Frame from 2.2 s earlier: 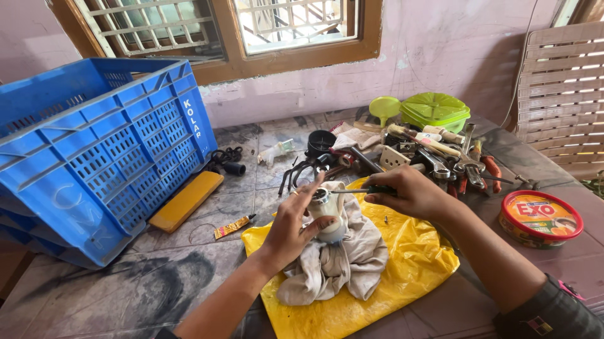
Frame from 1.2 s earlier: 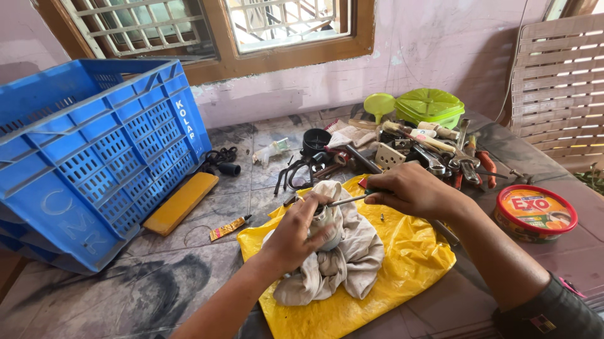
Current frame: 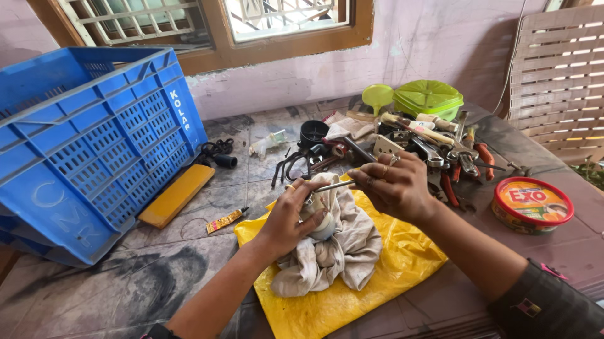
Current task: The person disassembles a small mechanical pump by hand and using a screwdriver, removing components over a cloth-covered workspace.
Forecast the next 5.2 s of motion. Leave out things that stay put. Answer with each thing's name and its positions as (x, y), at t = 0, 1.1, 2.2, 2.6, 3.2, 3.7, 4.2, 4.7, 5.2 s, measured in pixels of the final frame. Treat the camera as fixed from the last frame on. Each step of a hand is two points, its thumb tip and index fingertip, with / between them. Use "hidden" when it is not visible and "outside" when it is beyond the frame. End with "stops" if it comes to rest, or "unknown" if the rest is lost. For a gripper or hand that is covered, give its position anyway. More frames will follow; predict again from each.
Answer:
white cylindrical pump: (318, 218) (322, 217) (319, 214) (321, 216) (321, 219) (295, 208) (289, 211) (291, 212) (284, 213)
green-handled screwdriver: (353, 182) (355, 197) (359, 186) (362, 187) (360, 182) (336, 174) (339, 192) (336, 196) (332, 197)
crumpled off-white cloth: (332, 249) (332, 249) (332, 249) (332, 249) (332, 249) (306, 246) (294, 250) (286, 254) (286, 254)
left hand: (326, 213)/(325, 184) (324, 198)/(324, 197) (302, 196)/(321, 189) (309, 198)/(324, 194) (326, 199)/(322, 199) (305, 200)/(301, 187) (303, 213)/(301, 198) (306, 217)/(301, 203) (303, 210)/(293, 200)
right hand: (351, 186)/(352, 179) (351, 207)/(363, 202) (362, 196)/(362, 186) (366, 199)/(363, 183) (368, 190)/(361, 176) (337, 183)/(347, 172) (339, 197)/(344, 200) (334, 204)/(334, 206) (327, 208)/(326, 193)

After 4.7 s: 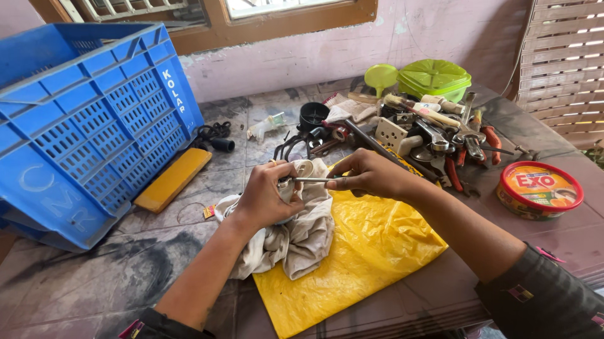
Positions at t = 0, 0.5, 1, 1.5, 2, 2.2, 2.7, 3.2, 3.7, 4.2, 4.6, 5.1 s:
white cylindrical pump: (285, 196) (278, 196) (278, 197) (279, 198) (276, 200) (275, 200) (275, 201) (278, 202) (281, 202) (280, 203) stops
green-handled screwdriver: (332, 179) (327, 180) (324, 178) (327, 180) (328, 192) (326, 194) (324, 196) (303, 190) (329, 196) (326, 191) (311, 184) (326, 190)
left hand: (301, 201)/(295, 186) (298, 194)/(288, 184) (296, 192)/(288, 184) (283, 160)/(292, 173) (277, 165)/(284, 148) (274, 168)/(286, 154) (278, 171)/(284, 186) (281, 171)/(286, 184) (284, 170)/(290, 185) (285, 170)/(292, 183) (303, 174)/(305, 176) (307, 189)/(303, 180)
right hand: (330, 187)/(331, 190) (323, 191)/(321, 176) (337, 185)/(312, 173) (325, 187)/(319, 170) (332, 192)/(321, 206) (330, 195)/(318, 204) (326, 200)/(303, 188) (324, 214)/(301, 192) (335, 210)/(320, 197) (333, 206)/(298, 194) (332, 197)/(315, 179) (329, 200)/(317, 180)

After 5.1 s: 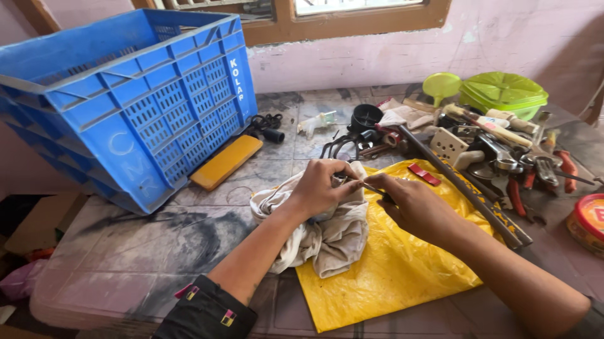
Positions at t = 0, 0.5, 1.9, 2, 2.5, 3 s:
left hand: (360, 187)/(356, 178) (340, 167)/(346, 175) (331, 176)/(356, 173) (332, 175)/(356, 173) (330, 173)/(350, 186) (347, 178)/(341, 191)
right hand: (380, 201)/(370, 180) (394, 177)/(398, 201) (391, 216)/(368, 190) (391, 216)/(366, 189) (387, 209)/(366, 190) (378, 207)/(369, 186)

